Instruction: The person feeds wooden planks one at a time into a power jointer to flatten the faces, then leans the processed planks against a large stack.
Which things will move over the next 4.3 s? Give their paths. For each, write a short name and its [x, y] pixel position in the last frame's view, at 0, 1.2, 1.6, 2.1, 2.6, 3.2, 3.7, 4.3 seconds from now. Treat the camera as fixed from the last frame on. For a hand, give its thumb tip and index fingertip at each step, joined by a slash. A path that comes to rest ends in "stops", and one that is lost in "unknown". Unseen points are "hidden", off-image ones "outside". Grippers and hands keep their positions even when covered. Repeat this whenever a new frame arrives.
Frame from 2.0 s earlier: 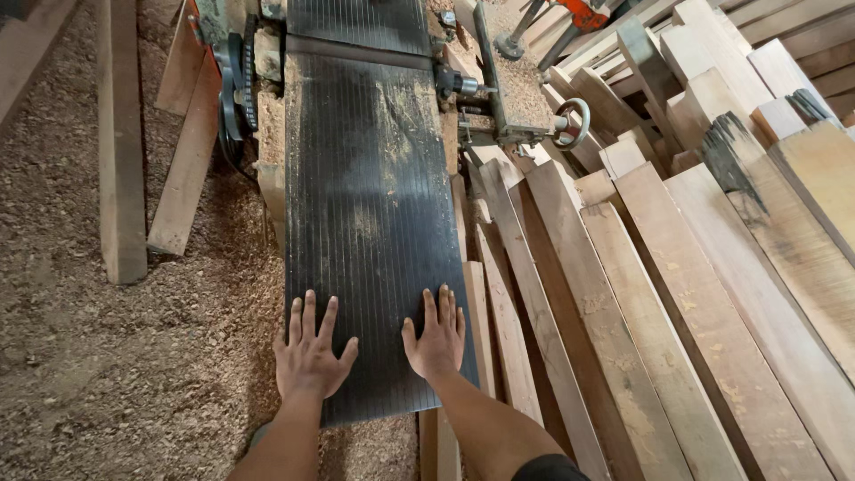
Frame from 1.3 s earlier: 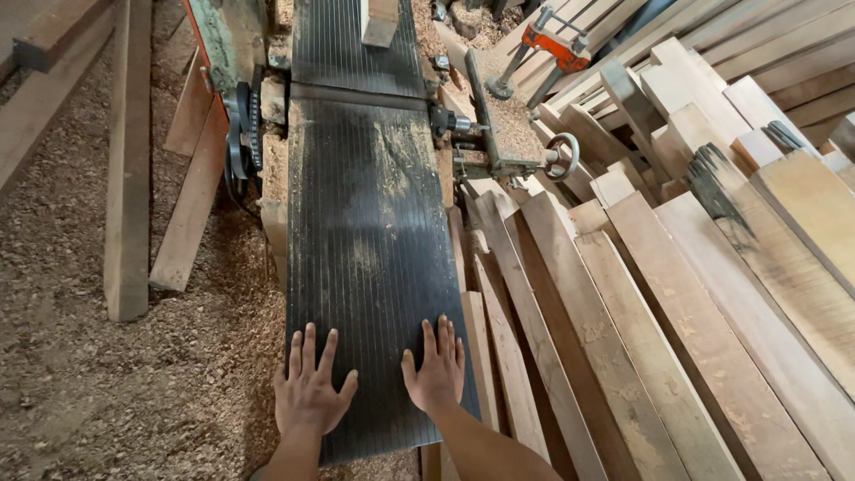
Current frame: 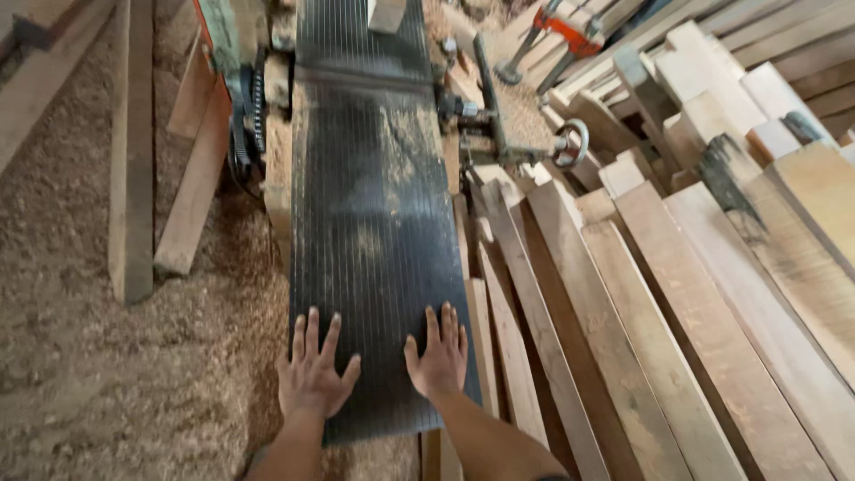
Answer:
long pale wooden plank: [387, 13] [387, 13] [387, 13] [387, 13] [387, 13] [387, 13] [351, 147] [362, 213]
left hand: [358, 358]/[334, 317] [353, 358]/[333, 314] [353, 357]/[334, 314] [353, 357]/[333, 313] [353, 356]/[334, 311] [353, 349]/[329, 313] [358, 169]/[332, 143] [373, 257]/[336, 217]

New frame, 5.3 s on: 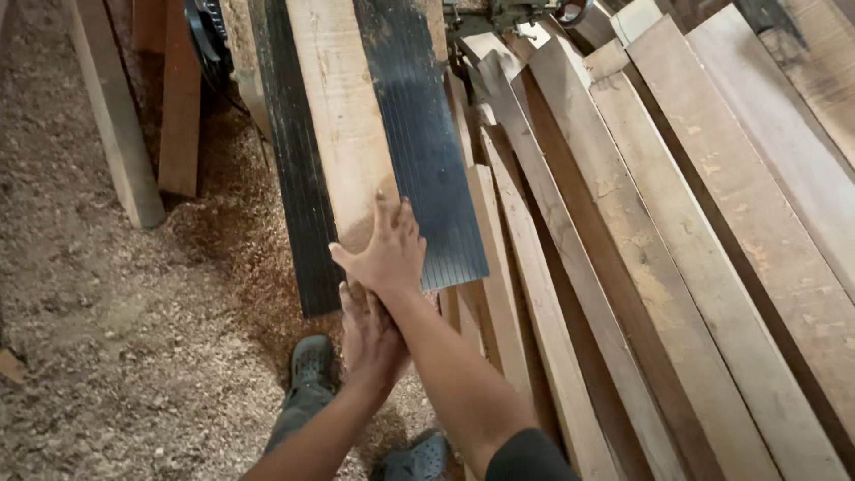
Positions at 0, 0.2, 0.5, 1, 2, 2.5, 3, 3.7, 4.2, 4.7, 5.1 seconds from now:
long pale wooden plank: [345, 147] [356, 170] [380, 223] [382, 259] [385, 331] [393, 375] [395, 374] [399, 295] outside stops
left hand: [412, 318]/[396, 281] [410, 379]/[395, 346] [344, 276]/[289, 239] [376, 109]/[333, 52] [396, 251]/[363, 186] [408, 305]/[376, 240] [428, 358]/[390, 297] [446, 254]/[402, 187] [312, 208]/[268, 204] [315, 213]/[279, 220] [316, 209]/[282, 219]
right hand: [334, 249]/[382, 187] [338, 287]/[387, 224] [352, 331]/[401, 266] [367, 416]/[414, 354] [415, 436]/[416, 419] outside/[429, 467] outside [442, 436]/[440, 418] [498, 266]/[525, 259] [475, 225]/[486, 241] [474, 217]/[486, 231]

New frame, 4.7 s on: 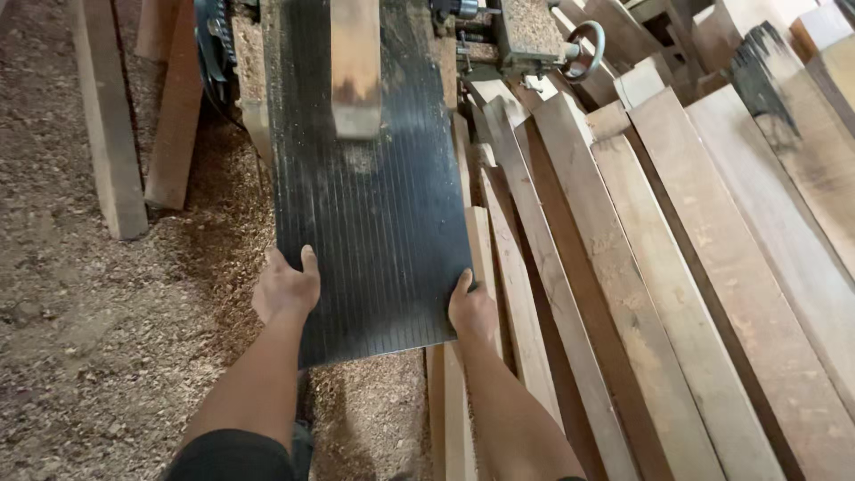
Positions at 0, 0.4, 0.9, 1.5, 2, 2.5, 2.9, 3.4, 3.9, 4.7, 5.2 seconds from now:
long pale wooden plank: [355, 67] [355, 67] [355, 67] [355, 67] [355, 67] [355, 67] [355, 67] [355, 67] [355, 67] [324, 28] [329, 73]
left hand: [305, 248]/[267, 249] [307, 244]/[271, 248] [306, 242]/[272, 249] [304, 244]/[261, 245] [304, 245]/[264, 249] [306, 245]/[266, 248] [306, 245]/[269, 250] [310, 249]/[270, 250] [314, 256]/[273, 252] [357, 28]/outside [373, 148]/[333, 83]
right hand: [465, 273]/[474, 286] [465, 265]/[476, 278] [463, 262]/[472, 275] [462, 262]/[470, 276] [462, 262]/[471, 276] [463, 266]/[472, 278] [432, 250]/[441, 219] [439, 236]/[461, 215] stops

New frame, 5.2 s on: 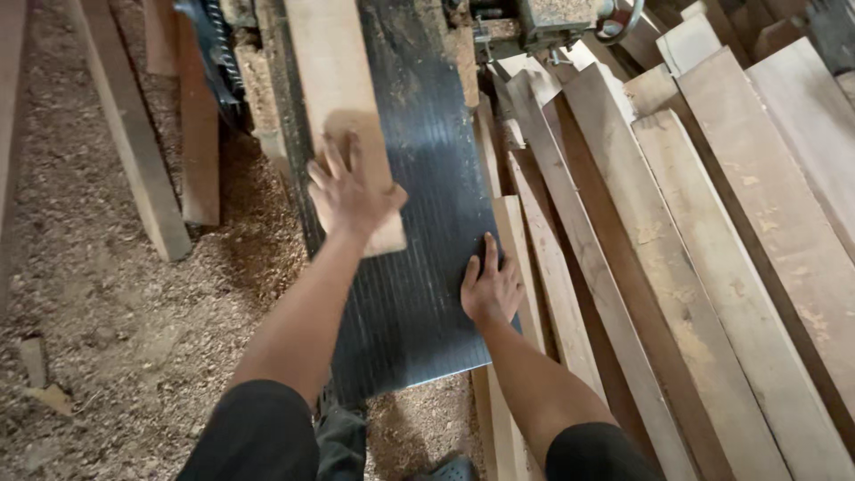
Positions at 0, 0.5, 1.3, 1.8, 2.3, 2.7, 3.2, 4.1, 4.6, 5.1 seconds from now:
long pale wooden plank: [343, 120] [353, 195] [375, 269] [406, 326] [400, 346] [404, 382] [416, 432] [426, 426] [430, 348] outside
left hand: [396, 188]/[349, 128] [418, 282]/[373, 231] [426, 461]/[426, 417] [366, 263]/[343, 231] [417, 201]/[383, 144] [420, 277]/[390, 211] [448, 370]/[414, 303] outside/[443, 440] [490, 353]/[447, 295] [361, 292]/[316, 272]
right hand: [473, 259]/[490, 234] [467, 248]/[494, 233] [343, 335]/[381, 270] [378, 421]/[410, 352] outside/[426, 432] outside/[481, 442] outside outside [471, 473]/[487, 441] [527, 343]/[530, 338]

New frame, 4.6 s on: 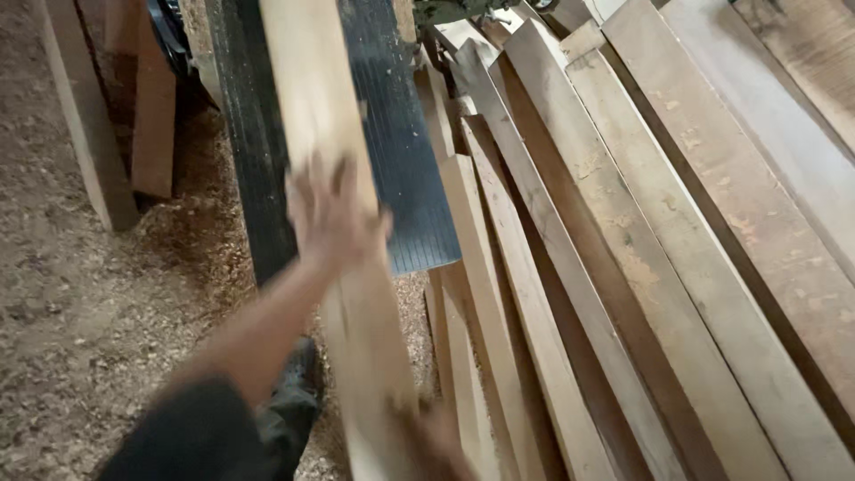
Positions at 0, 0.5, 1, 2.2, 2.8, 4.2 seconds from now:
long pale wooden plank: [345, 234] outside stops
left hand: [390, 215]/[345, 153] [277, 180]/[236, 165] [282, 183]/[241, 161] [295, 187]/[253, 167] [294, 189]/[252, 168] [290, 188]/[246, 166]
right hand: [390, 366]/[410, 343] [432, 221]/[439, 222] [410, 179]/[436, 183] stops

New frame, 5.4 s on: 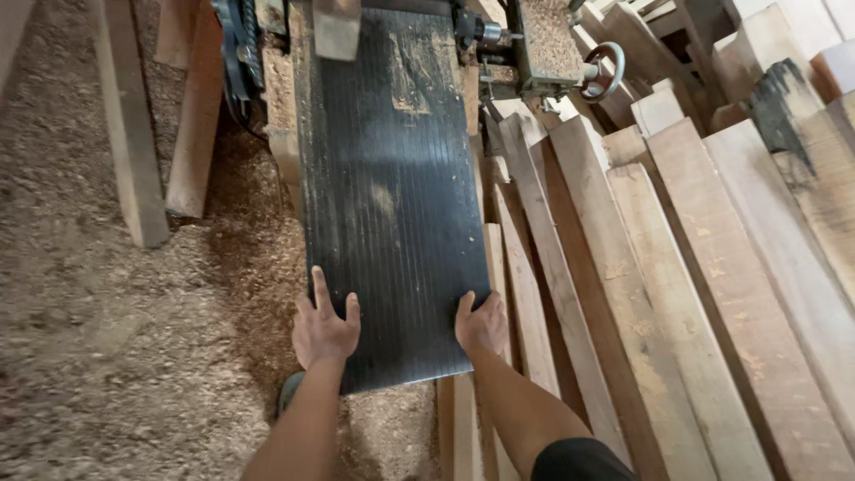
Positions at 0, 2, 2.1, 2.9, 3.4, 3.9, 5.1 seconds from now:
long pale wooden plank: [337, 27] [370, 331] [363, 327] [381, 383] [371, 385] [384, 329] [386, 35]
left hand: [352, 302]/[313, 273] [350, 300]/[316, 250] [373, 230]/[335, 177] [417, 363]/[392, 292] [414, 394]/[388, 319] [418, 207]/[393, 152] [369, 271]/[341, 234]
right hand: [472, 298]/[495, 299] [341, 468]/[393, 400] outside/[400, 437] outside outside outside/[421, 451] [472, 285]/[507, 279]

